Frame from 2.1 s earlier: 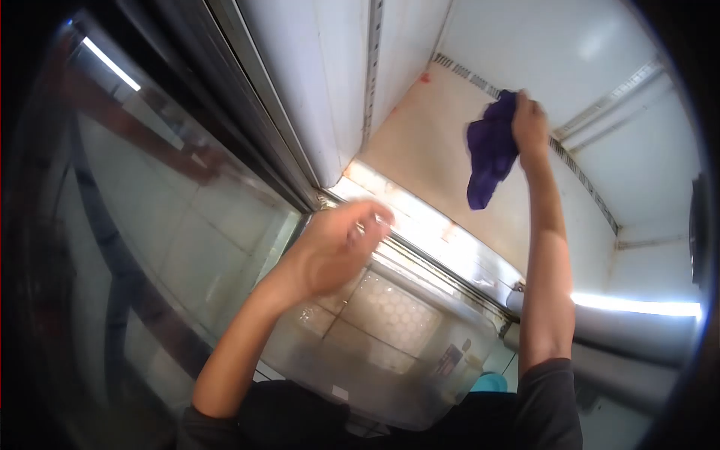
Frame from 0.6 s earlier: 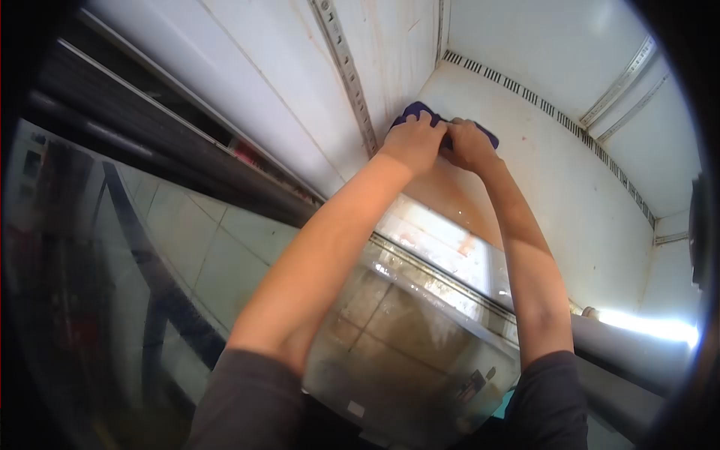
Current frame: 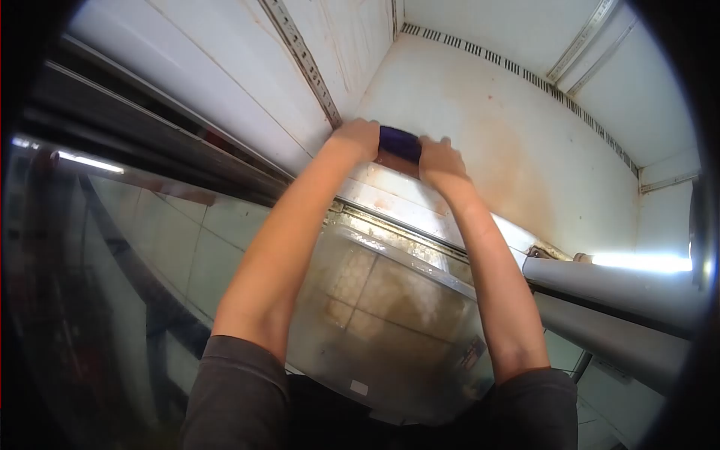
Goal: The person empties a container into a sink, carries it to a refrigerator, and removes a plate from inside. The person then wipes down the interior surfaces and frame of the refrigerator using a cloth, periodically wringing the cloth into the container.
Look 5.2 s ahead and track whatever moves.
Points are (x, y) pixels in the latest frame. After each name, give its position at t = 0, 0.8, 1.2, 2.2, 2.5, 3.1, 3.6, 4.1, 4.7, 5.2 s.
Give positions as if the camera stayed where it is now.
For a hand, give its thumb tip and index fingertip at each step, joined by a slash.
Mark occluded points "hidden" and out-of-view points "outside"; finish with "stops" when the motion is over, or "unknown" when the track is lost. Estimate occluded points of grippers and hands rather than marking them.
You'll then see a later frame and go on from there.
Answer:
purple cloth: (399, 143) (392, 151) (373, 296) (344, 263) (334, 252) (354, 235) (410, 134) (567, 136) (501, 150) (444, 118)
left hand: (370, 145)/(371, 134) (410, 132)/(408, 129) (386, 314)/(385, 269) (397, 321)/(395, 315) (361, 284)/(349, 267) (334, 254)/(321, 219) (326, 69)/(316, 73) (526, 76)/(536, 67) (299, 364)/(281, 328) (406, 136)/(409, 118)
right hand: (423, 153)/(423, 145) (435, 145)/(414, 138) (366, 242)/(358, 251) (370, 261)/(373, 290) (356, 206)/(350, 214) (367, 179)/(360, 177) (466, 57)/(467, 45) (582, 123)/(591, 125) (469, 158)/(483, 148) (454, 148)/(469, 127)

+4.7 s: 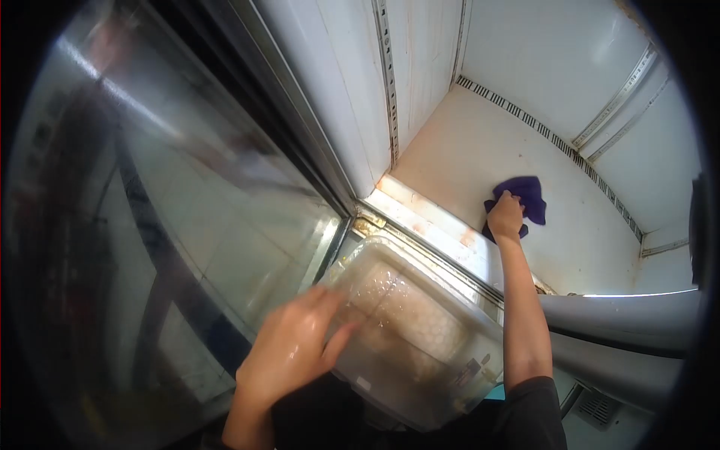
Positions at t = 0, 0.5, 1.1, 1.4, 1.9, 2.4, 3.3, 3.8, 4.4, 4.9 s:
purple cloth: (521, 201) (482, 167) (486, 126) (476, 141) (463, 171) (457, 194) (466, 181) (399, 278) (403, 299) (388, 249)
left hand: (354, 323)/(346, 292) (453, 176)/(458, 163) (463, 107)/(461, 106) (444, 132)/(444, 132) (435, 162)/(443, 156) (424, 184)/(431, 175) (482, 177)/(478, 170) (415, 299)/(416, 283) (409, 323)/(409, 308) (415, 267)/(407, 256)
right hand: (494, 204)/(507, 198) (484, 193)/(499, 178) (508, 140)/(504, 131) (500, 157)/(492, 144) (487, 191)/(482, 178) (477, 218)/(477, 202) (490, 173)/(485, 166) (398, 241)/(395, 243) (390, 276)/(391, 300) (410, 227)/(407, 216)

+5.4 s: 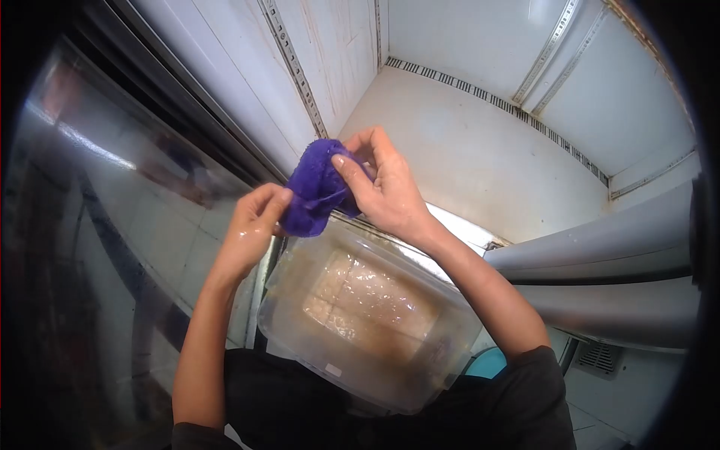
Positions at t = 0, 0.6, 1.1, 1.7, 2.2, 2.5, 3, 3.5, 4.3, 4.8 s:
purple cloth: (321, 187) (290, 200) (287, 215) (507, 88) (500, 196) (461, 174) (469, 141) (409, 91) (410, 100) (397, 124)
left hand: (291, 192)/(297, 205) (241, 158)/(255, 161) (299, 199)/(308, 170) (282, 322)/(279, 264) (284, 341)/(277, 302) (290, 341)/(284, 300) (285, 326)/(283, 291) (295, 280)/(295, 257) (389, 103)/(402, 94) (372, 129)/(371, 117)
right hand: (339, 161)/(350, 155) (345, 189)/(360, 170) (322, 173)/(319, 173) (554, 66)/(531, 61) (464, 193)/(496, 195) (432, 184)/(435, 174) (448, 139)/(467, 128) (413, 94)/(412, 86) (433, 113)/(424, 106) (439, 147)/(434, 144)

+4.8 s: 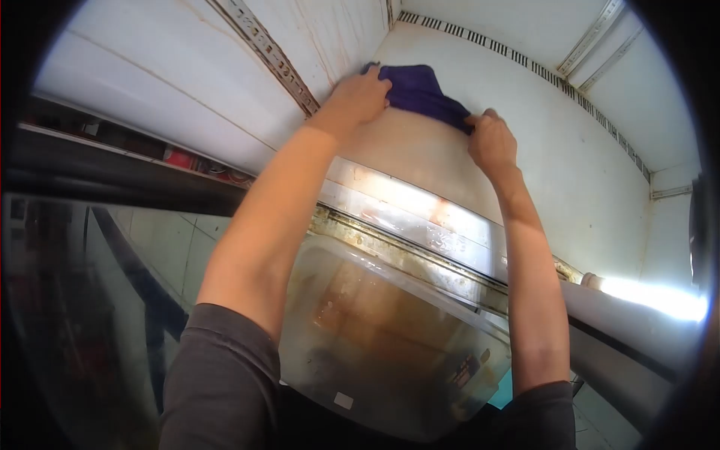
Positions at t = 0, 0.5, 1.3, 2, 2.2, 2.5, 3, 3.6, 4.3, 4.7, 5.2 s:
purple cloth: (421, 96) (408, 118) (432, 157) (435, 189) (360, 294) (340, 349) (361, 314) (336, 275) (572, 126) (558, 203) (505, 171)
left hand: (386, 103)/(384, 87) (367, 131)/(371, 119) (411, 151)/(402, 136) (408, 134)/(450, 152) (317, 263)/(382, 240) (373, 369)/(381, 347) (382, 349)/(380, 337) (357, 286)/(364, 262) (517, 79)/(524, 66) (430, 109)/(426, 90) (494, 157)/(493, 127)
right hand: (478, 128)/(470, 123) (459, 146)/(453, 144) (450, 179)/(449, 176) (477, 133)/(442, 141) (358, 239)/(348, 214) (312, 302)/(303, 299) (321, 313)/(345, 326) (350, 225)/(371, 203) (624, 167)/(633, 152) (519, 198)/(541, 195) (464, 183)/(461, 181)

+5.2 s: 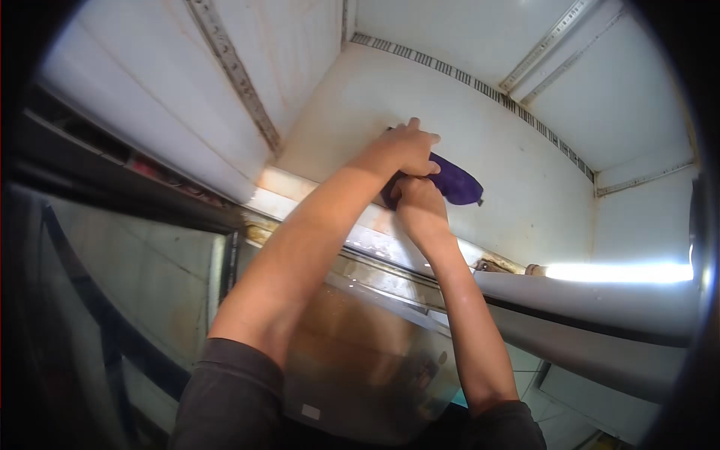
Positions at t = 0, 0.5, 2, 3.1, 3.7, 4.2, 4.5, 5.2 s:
purple cloth: (444, 180) (442, 182) (363, 128) (379, 171) (345, 248) (310, 350) (312, 362) (312, 325)
left hand: (433, 168)/(432, 141) (437, 160)/(445, 154) (321, 131)/(318, 128) (391, 157)/(364, 154) (327, 178)/(360, 177) (320, 337)/(337, 315) (342, 359)/(334, 339) (337, 344)/(331, 336)
right hand: (405, 192)/(402, 191) (463, 189)/(468, 185) (409, 146)/(400, 139) (391, 185)/(382, 181) (356, 158)/(334, 166) (286, 285)/(275, 296) (287, 293)/(301, 319) (305, 268)/(308, 289)

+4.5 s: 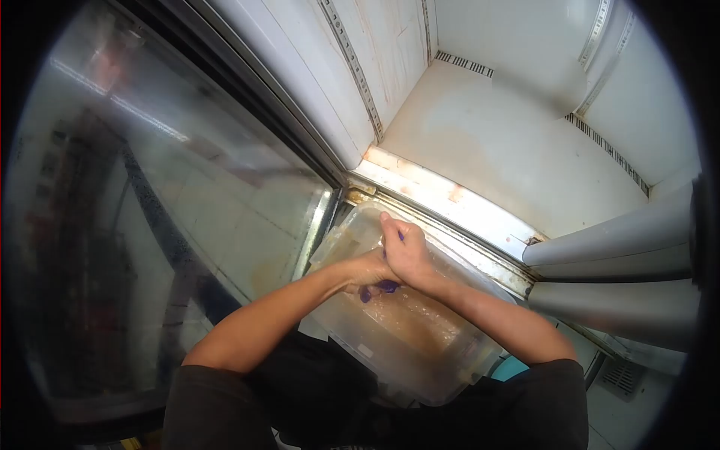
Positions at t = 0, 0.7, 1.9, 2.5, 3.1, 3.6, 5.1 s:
purple cloth: (385, 281) (392, 248) (407, 130) (412, 133) (525, 61) (605, 43) (596, 43)
left hand: (409, 281)/(406, 270) (408, 265)/(404, 263) (422, 77)/(419, 75) (467, 152)/(469, 146) (457, 72)/(458, 52) (394, 29)/(407, 23) (375, 17)/(388, 19)
right hand: (379, 218)/(384, 245) (396, 201)/(394, 222) (477, 107)/(474, 108) (456, 116)/(430, 111) (540, 44)/(518, 28) unknown

